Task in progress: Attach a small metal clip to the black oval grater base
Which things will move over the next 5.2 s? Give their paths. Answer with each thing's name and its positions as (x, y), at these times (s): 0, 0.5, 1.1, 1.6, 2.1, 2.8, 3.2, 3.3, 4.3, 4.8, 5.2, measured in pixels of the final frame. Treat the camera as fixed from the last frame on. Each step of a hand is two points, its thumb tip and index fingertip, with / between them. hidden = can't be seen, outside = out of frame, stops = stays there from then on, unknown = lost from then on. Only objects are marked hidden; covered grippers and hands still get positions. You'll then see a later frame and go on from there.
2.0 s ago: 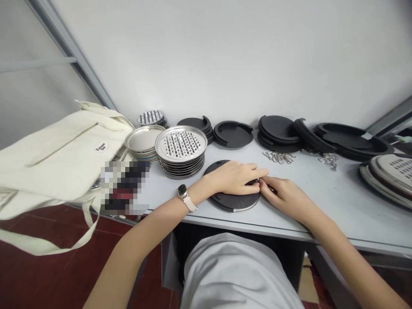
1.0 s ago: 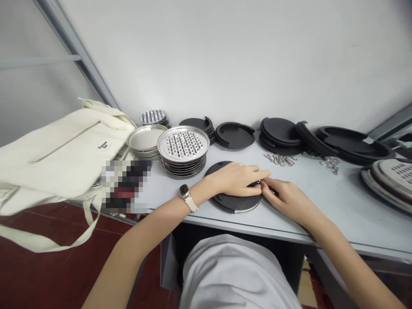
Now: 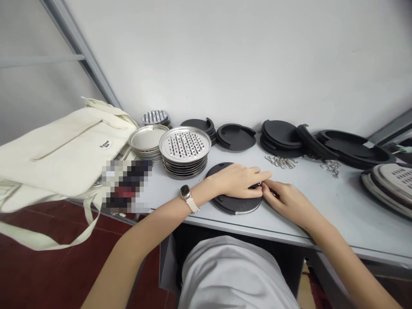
right hand: (262, 187)/(263, 196) (262, 187)/(263, 196) (262, 188)/(264, 197) (262, 189)/(269, 200) (262, 185)/(265, 198) (262, 188)/(269, 201) stops

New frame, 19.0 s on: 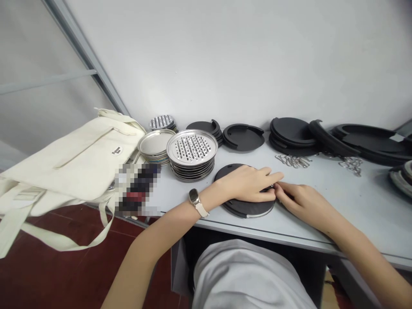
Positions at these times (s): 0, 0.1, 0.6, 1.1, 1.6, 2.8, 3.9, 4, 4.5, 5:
right hand: (274, 188)/(277, 200) (274, 188)/(276, 200) (274, 189)/(278, 200) (274, 190)/(283, 204) (274, 187)/(280, 202) (276, 187)/(274, 192) (276, 189)/(279, 201) stops

